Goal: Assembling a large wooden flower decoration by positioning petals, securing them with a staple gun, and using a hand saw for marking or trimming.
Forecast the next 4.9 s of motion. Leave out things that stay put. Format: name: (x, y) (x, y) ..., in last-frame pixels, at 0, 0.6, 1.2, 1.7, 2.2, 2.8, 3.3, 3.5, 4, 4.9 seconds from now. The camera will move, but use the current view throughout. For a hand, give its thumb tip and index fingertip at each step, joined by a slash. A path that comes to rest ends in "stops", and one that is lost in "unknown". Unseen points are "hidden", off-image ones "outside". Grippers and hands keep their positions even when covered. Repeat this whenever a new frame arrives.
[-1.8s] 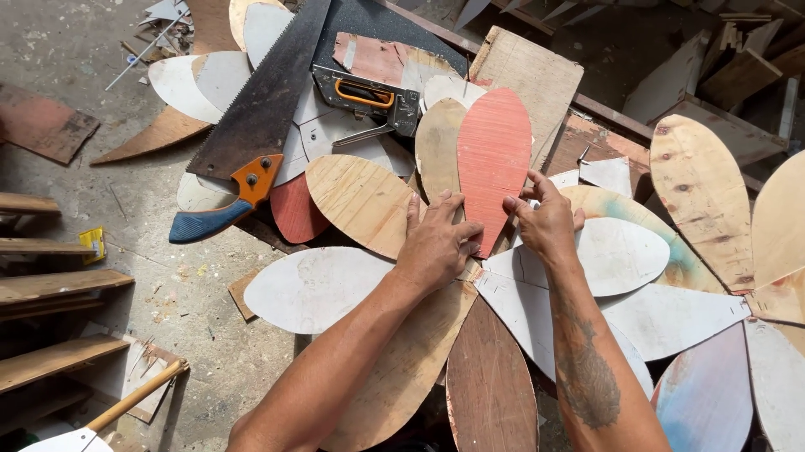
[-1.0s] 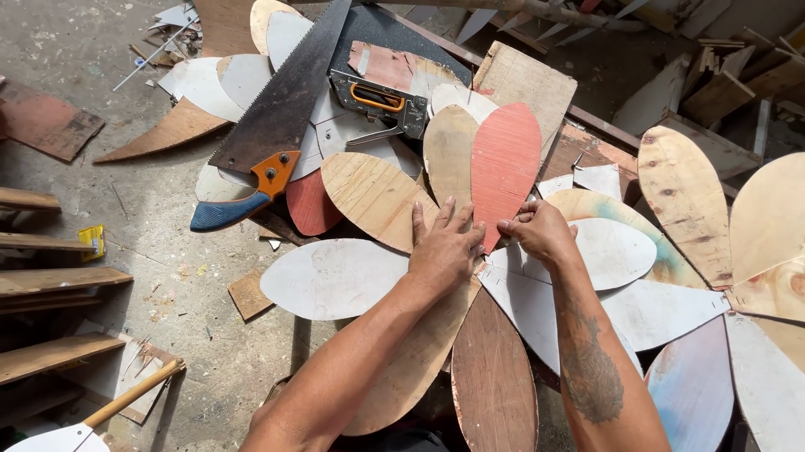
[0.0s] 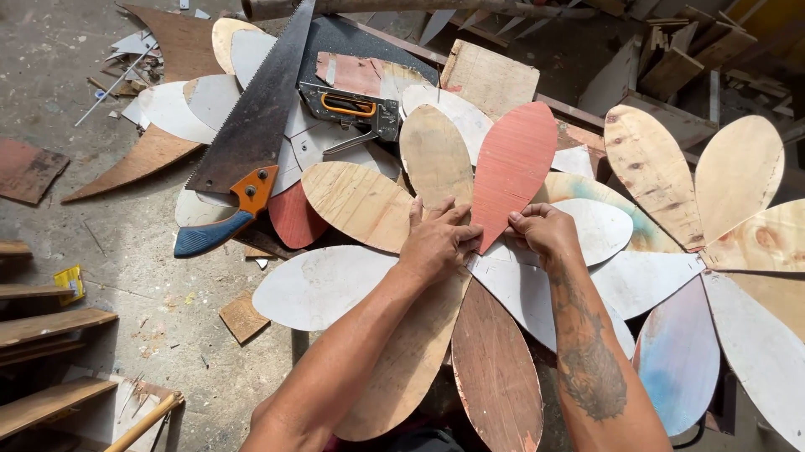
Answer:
red wooden petal: (513, 169) (503, 173) (508, 176) (512, 175) (509, 178) stops
left hand: (480, 245)/(485, 231) (481, 248)/(487, 236) (475, 250)/(482, 238) (479, 251)/(485, 236) (477, 251)/(485, 239) (481, 266)/(488, 247) (479, 266)/(488, 250) (464, 261)/(490, 249) (444, 253)/(480, 253) (459, 261)/(475, 257)
right hand: (509, 215)/(517, 217) (502, 204)/(515, 199) (527, 178)/(565, 174) (527, 186)/(534, 182) (519, 198)/(532, 186) (518, 199)/(529, 191) (529, 199)/(551, 186) (533, 234)/(539, 219) (477, 270)/(479, 259) (479, 266)/(478, 266)

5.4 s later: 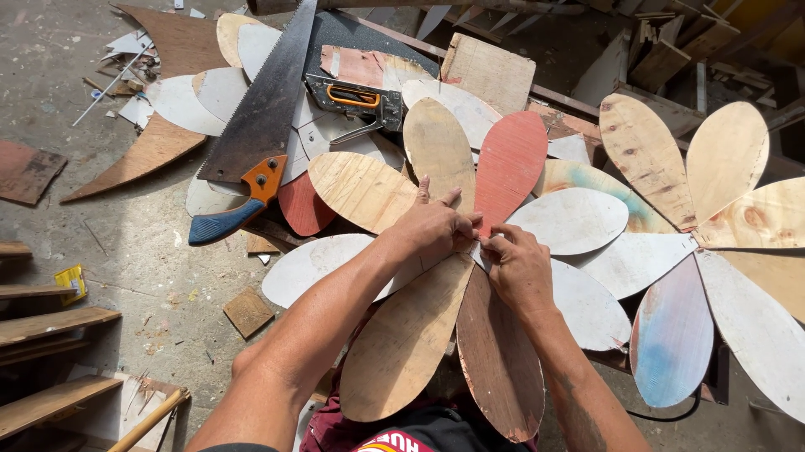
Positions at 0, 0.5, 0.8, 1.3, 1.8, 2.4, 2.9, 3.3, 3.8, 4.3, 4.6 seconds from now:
left hand: (464, 242)/(478, 238) (465, 235)/(475, 240) (461, 237)/(477, 243) (454, 245)/(480, 239) (456, 248)/(479, 238) (458, 243)/(470, 245) (449, 238)/(473, 242) (446, 239)/(477, 237) (436, 188)/(456, 177) (462, 246)/(484, 238) (460, 245)/(482, 239)

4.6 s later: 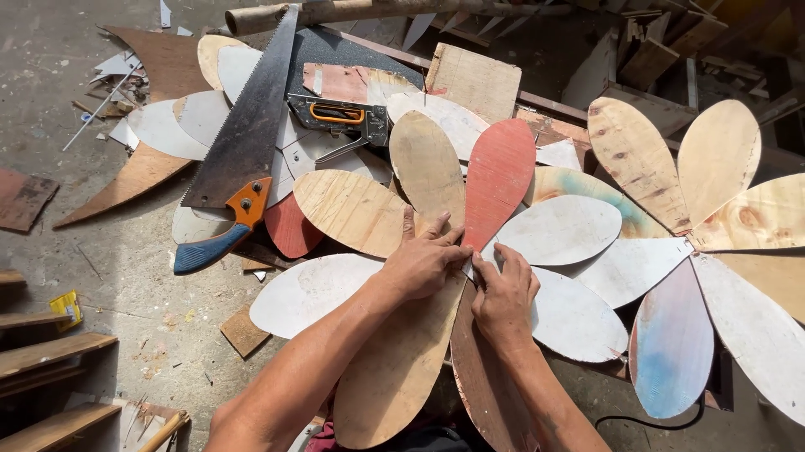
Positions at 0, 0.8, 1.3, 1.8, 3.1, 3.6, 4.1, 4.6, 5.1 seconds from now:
left hand: (453, 261)/(475, 254) (454, 258)/(465, 257) (451, 259)/(466, 257) (455, 259)/(471, 255) (444, 266)/(476, 256) (174, 246)/(186, 217) (193, 256)/(198, 231) (299, 169)/(306, 159) (342, 131)/(345, 102)
right hand: (482, 274)/(476, 263) (505, 195)/(549, 177) (497, 200)/(517, 198) (501, 198)/(535, 179) (488, 246)/(477, 254) (473, 249)/(465, 232) stops

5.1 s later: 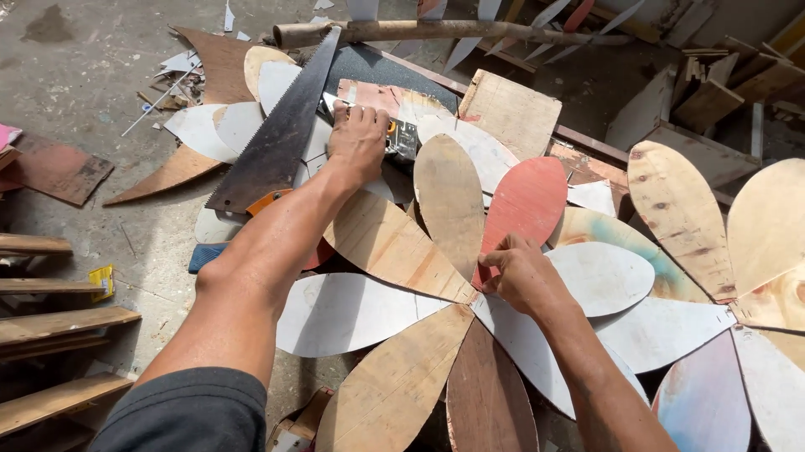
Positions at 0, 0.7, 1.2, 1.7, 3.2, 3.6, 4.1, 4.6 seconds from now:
red wooden petal: (523, 213) (536, 218) (539, 213) (541, 212) (541, 214) (544, 217) (540, 215) (547, 214)
metal staple gun with orange trim: (377, 134) (478, 326) (491, 321) (508, 317) (488, 327) (506, 338) (510, 331) (508, 332)
left hand: (370, 151)/(376, 123) (483, 314)/(477, 305) (507, 312)/(480, 300) (508, 330)/(484, 295) (487, 333)/(478, 311) (516, 342)/(489, 320) (514, 335)/(490, 316) (506, 337)/(485, 318)
right hand: (485, 286)/(478, 272) (501, 272)/(487, 274) (497, 273)/(491, 276) (498, 270)/(487, 272) (513, 267)/(492, 270) (504, 275)/(489, 267) (497, 274)/(487, 268) (507, 277)/(493, 272)

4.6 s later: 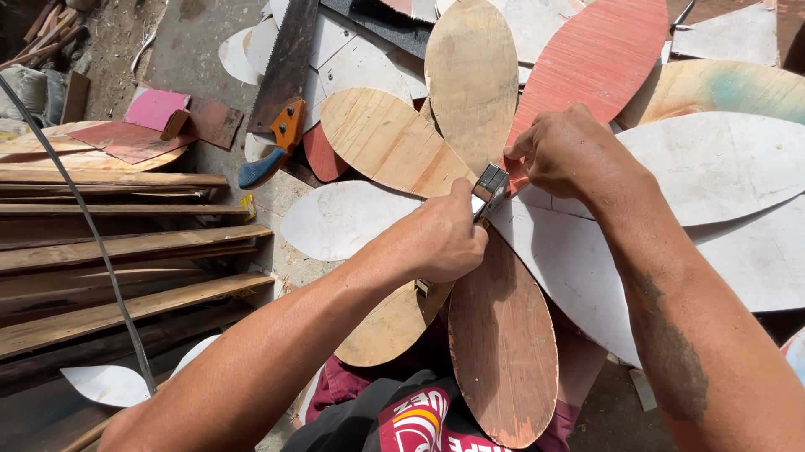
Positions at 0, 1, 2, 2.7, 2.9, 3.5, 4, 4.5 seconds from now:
red wooden petal: (589, 69) (517, 147) (579, 71) (590, 70) (586, 69) (566, 86) (585, 80) (569, 77)
metal staple gun with orange trim: (468, 226) (474, 215) (422, 209) (467, 220) (470, 218) (479, 204) (449, 187) (289, 238)
left hand: (472, 234)/(464, 215) (472, 237)/(463, 217) (421, 217)/(426, 200) (481, 224)/(468, 207) (480, 222)/(471, 203) (474, 228)/(468, 209) (459, 203)/(451, 159) (296, 251)/(300, 231)
right hand: (527, 169)/(511, 164) (523, 167)/(519, 170) (499, 181)/(504, 165) (518, 169)/(504, 168) (518, 166)/(505, 163) (541, 160)/(531, 147) (546, 152)/(537, 145) (499, 185)/(515, 177)

